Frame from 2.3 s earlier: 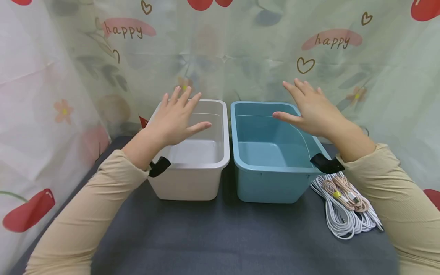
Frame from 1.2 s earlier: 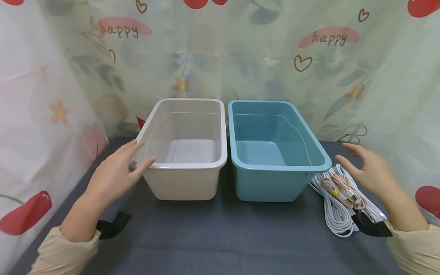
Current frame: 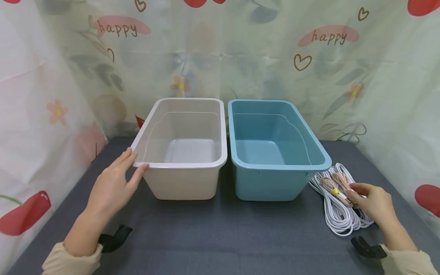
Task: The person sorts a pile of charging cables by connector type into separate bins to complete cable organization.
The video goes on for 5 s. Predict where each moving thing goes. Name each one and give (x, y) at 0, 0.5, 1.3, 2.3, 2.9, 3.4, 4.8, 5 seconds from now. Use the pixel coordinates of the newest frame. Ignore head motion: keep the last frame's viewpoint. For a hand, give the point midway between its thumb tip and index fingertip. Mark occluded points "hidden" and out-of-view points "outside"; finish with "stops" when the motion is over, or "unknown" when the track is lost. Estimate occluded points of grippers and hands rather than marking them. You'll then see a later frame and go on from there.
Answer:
small pink cable bundle: (344, 186) (343, 187) (344, 177) (343, 139) (330, 123) (306, 113) (233, 99) (226, 98)
right hand: (343, 186) (343, 187) (344, 179) (343, 140) (330, 124) (306, 115) (238, 103) (230, 102)

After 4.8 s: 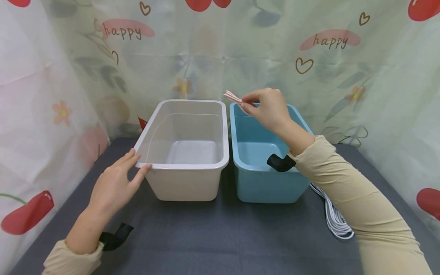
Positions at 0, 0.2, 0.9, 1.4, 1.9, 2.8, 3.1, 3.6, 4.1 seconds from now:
small pink cable bundle: (237, 100) (230, 99) (213, 102) (206, 98) (203, 103) (210, 110) (187, 156) stops
right hand: (240, 105) (232, 104) (214, 103) (208, 100) (206, 104) (210, 111) (209, 111) (211, 104) (224, 95)

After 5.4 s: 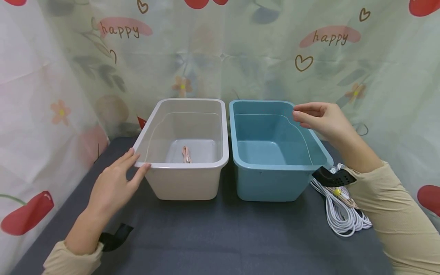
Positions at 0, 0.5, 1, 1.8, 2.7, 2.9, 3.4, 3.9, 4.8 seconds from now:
pink cable with yellow tie: (337, 192) (337, 192) (337, 192) (337, 192) (338, 192) (338, 191) (341, 182) (345, 172) (355, 153)
right hand: (290, 113) (320, 134) (331, 159) (333, 184) (335, 188) (335, 187) (337, 179) (340, 168) (350, 151)

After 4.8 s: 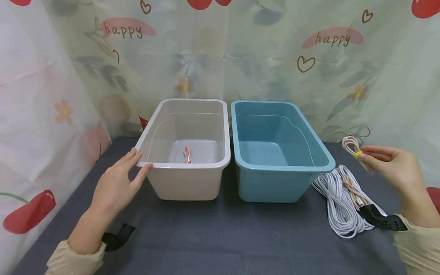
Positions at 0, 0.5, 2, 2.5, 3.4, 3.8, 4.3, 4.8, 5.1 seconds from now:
pink cable with yellow tie: (357, 154) (356, 143) (297, 111) (270, 109) (228, 107) (214, 106) (205, 106) (199, 109) (202, 113)
right hand: (352, 152) (351, 140) (297, 110) (270, 108) (228, 106) (215, 105) (206, 105) (201, 110) (204, 112)

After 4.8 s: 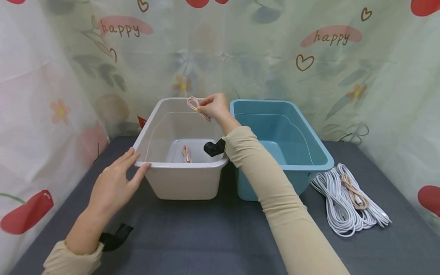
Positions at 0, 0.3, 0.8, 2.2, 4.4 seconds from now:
pink cable with yellow tie: (197, 108) (201, 112) (209, 113) (209, 146) (209, 146)
right hand: (200, 109) (202, 111) (209, 111) (239, 95) (350, 179)

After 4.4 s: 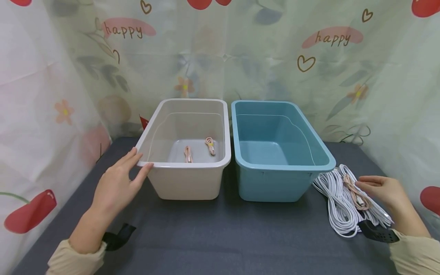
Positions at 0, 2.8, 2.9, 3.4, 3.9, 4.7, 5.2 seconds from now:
pink cable with silver plugs: (356, 193) (355, 154) (354, 153) (348, 142) (336, 133) (312, 120) (293, 114)
right hand: (352, 179) (354, 154) (354, 152) (348, 141) (337, 133) (313, 120) (294, 113)

